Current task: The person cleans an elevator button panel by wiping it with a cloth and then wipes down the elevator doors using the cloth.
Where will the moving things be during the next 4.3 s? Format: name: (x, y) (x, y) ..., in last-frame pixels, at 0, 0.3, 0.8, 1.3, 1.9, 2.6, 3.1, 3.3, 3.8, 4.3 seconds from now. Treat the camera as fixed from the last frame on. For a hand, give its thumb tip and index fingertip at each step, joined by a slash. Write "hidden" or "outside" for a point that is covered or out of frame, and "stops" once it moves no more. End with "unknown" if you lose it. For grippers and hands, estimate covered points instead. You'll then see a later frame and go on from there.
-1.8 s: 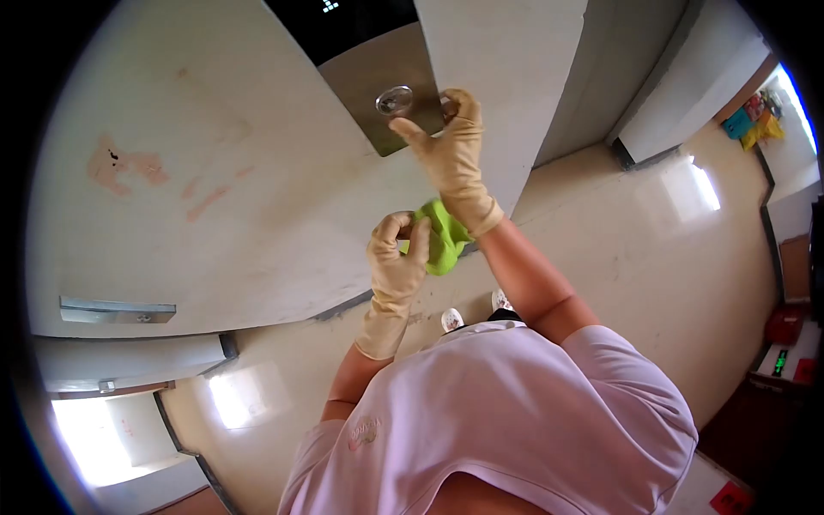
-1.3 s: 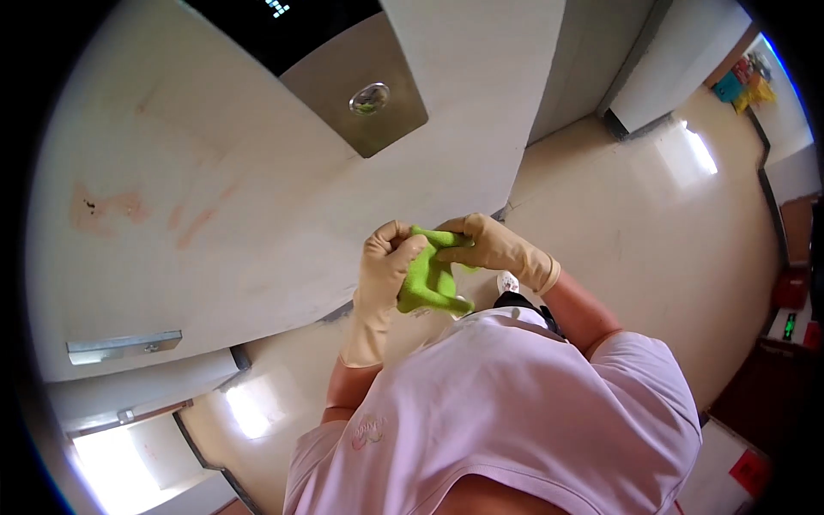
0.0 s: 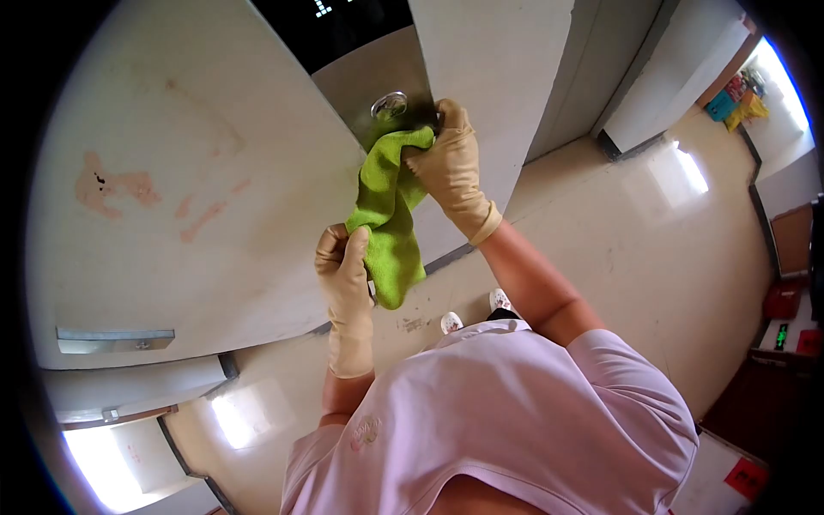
green cleaning cloth: (388, 209) (391, 197) (391, 203) (392, 210) (415, 198) (430, 196) (443, 212) (477, 209) (438, 215) (421, 195)
left hand: (360, 229)/(361, 231) (375, 228)/(375, 233) (383, 239)/(380, 248) (375, 261)/(375, 269) (404, 248)/(402, 259) (419, 234)/(416, 246) (384, 197)/(382, 197) (434, 220)/(419, 205) (381, 169)/(366, 162) (370, 181)/(369, 167)
right hand: (408, 140)/(435, 103) (399, 141)/(439, 103) (392, 129)/(436, 81) (414, 157)/(438, 122) (444, 137)/(439, 121) (458, 145)/(450, 128) (484, 219)/(479, 203) (507, 206)/(507, 184) (470, 241)/(471, 229) (465, 231)/(466, 218)

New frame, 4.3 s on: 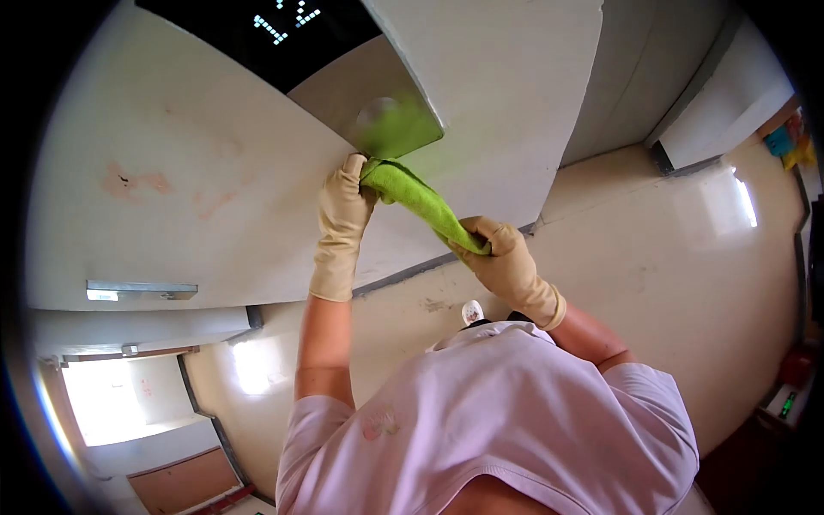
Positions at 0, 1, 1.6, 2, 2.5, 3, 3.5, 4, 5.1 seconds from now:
green cleaning cloth: (418, 198) (415, 201) (432, 189) (386, 172) (429, 199) (436, 178) (423, 176) (444, 171) (445, 161)
left hand: (375, 178)/(372, 164) (359, 181)/(360, 165) (377, 169)/(369, 153) (319, 143)/(320, 126) (402, 188)/(388, 178) (383, 146)/(339, 132) (385, 143)/(342, 136) (401, 129)/(318, 130) (400, 147)/(368, 134)
right hand: (454, 242)/(459, 228) (444, 250)/(446, 235) (452, 248)/(451, 229) (440, 234)/(434, 216) (462, 254)/(464, 249) (460, 246)/(458, 234) (459, 245)/(459, 236) unknown

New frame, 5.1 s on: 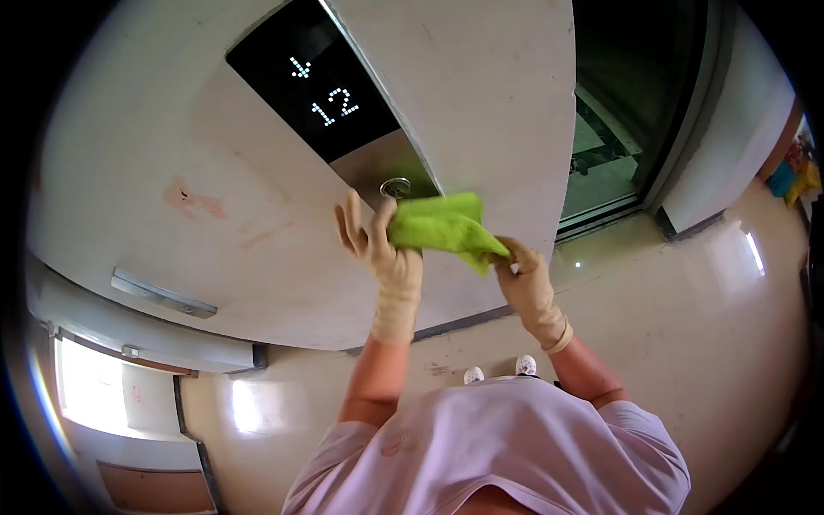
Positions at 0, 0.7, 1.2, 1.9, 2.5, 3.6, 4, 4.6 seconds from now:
green cleaning cloth: (445, 227) (432, 231) (425, 220) (425, 232) (452, 288) (387, 228) (386, 235) (363, 234)
left hand: (410, 213)/(387, 200) (439, 295)/(436, 293) (434, 298)/(430, 298) (422, 285)/(419, 279) (404, 284)/(412, 287) (396, 311)/(390, 292) (385, 308)/(383, 293) (379, 324)/(379, 310)
right hand: (494, 257)/(490, 241) (439, 175)/(443, 170) (435, 157)/(437, 150) (426, 143)/(434, 135) (511, 227)/(509, 225) (388, 162)/(379, 163) (369, 163)/(360, 162) (358, 170)/(350, 167)

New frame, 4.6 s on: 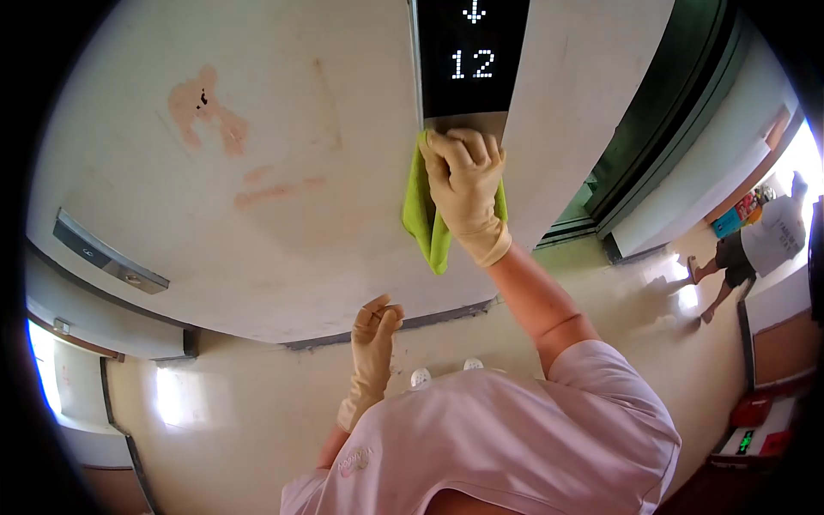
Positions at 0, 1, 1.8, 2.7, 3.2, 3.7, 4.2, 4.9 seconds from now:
green cleaning cloth: (424, 212) (440, 240) (487, 243) (403, 407) (373, 390) (441, 228) (412, 256) (431, 256)
left hand: (393, 313)/(388, 299) (427, 321)/(427, 307) (447, 323)/(446, 311) (397, 408)/(391, 392) (357, 431)/(357, 417) (353, 409)/(350, 395) (348, 399)/(345, 388) (365, 398)/(361, 388)
right hand: (430, 145)/(431, 140) (451, 199)/(456, 195) (505, 205)/(512, 204) (394, 390)/(391, 383) (387, 352)/(385, 340) (448, 192)/(457, 193) (429, 198)/(439, 203) (441, 196)/(450, 201)

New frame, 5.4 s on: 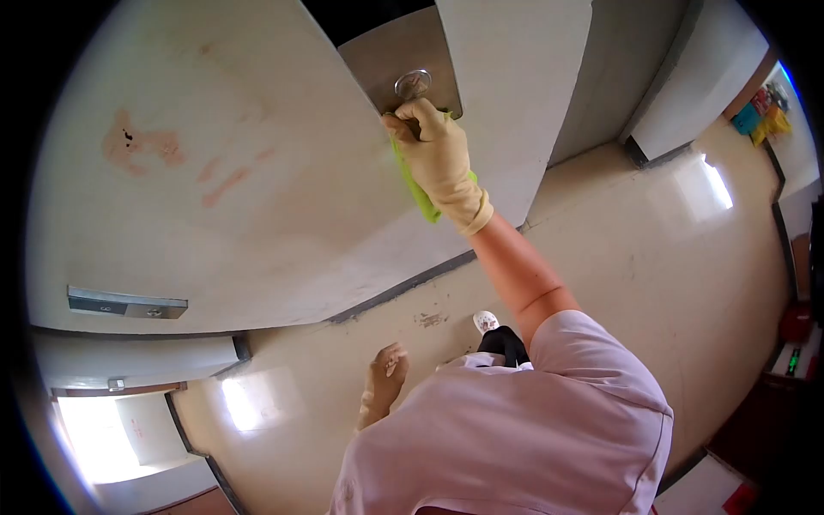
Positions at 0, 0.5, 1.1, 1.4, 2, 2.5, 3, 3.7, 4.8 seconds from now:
green cleaning cloth: (418, 187) (416, 334) (300, 432) (278, 428) (200, 350) (201, 334) (200, 333) (186, 336) (170, 329)
left hand: (405, 355)/(399, 344) (381, 367)/(362, 345) (284, 434)/(283, 427) (264, 435)/(263, 426) (209, 377)/(210, 378) (204, 356)/(205, 357) (210, 355)/(212, 358) (192, 350)/(192, 350) (176, 354)/(173, 352)
right hand: (387, 121)/(405, 122) (352, 360)/(353, 356) (327, 421)/(327, 417) (289, 404)/(285, 398) (199, 327)/(193, 313) (201, 298)/(194, 294) (194, 304)/(189, 296) (189, 308)/(175, 296) (173, 294)/(171, 273)

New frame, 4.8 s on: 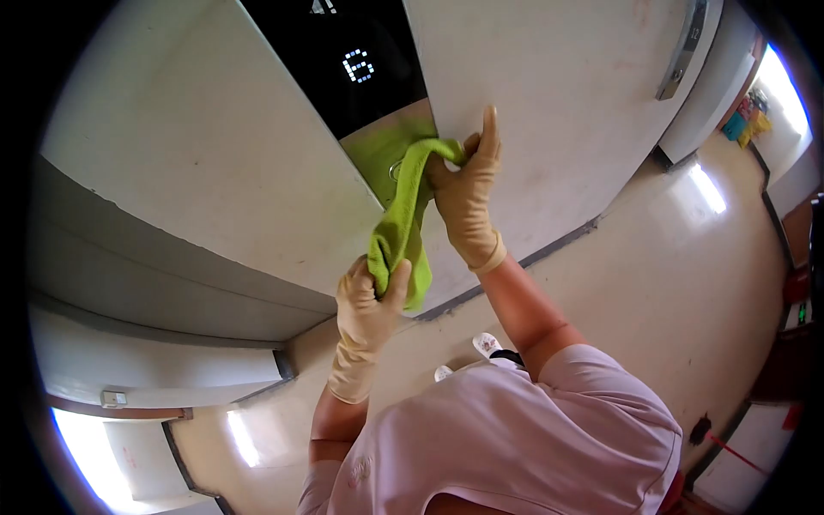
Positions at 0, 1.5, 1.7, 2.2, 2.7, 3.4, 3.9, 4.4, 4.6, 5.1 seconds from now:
green cleaning cloth: (403, 219) (347, 150) (401, 195) (532, 301) (621, 190) (664, 44) (663, 29) (461, 235) (345, 351) (298, 418)
left hand: (406, 266)/(393, 265) (316, 209)/(314, 217) (350, 223)/(353, 232) (550, 293)/(549, 286) (501, 241)/(497, 237) (490, 255)/(499, 259) (506, 264)/(512, 268) (425, 383)/(428, 373) (369, 431)/(371, 422) (291, 442)/(288, 435)
right hand: (423, 164)/(489, 114) (398, 8)/outside (465, 110)/(483, 60) (514, 316)/(504, 303) (623, 183)/(607, 173) (674, 44)/(667, 33) (674, 36)/(660, 17) (457, 221)/(439, 187) (346, 366)/(322, 334) (291, 425)/(277, 419)

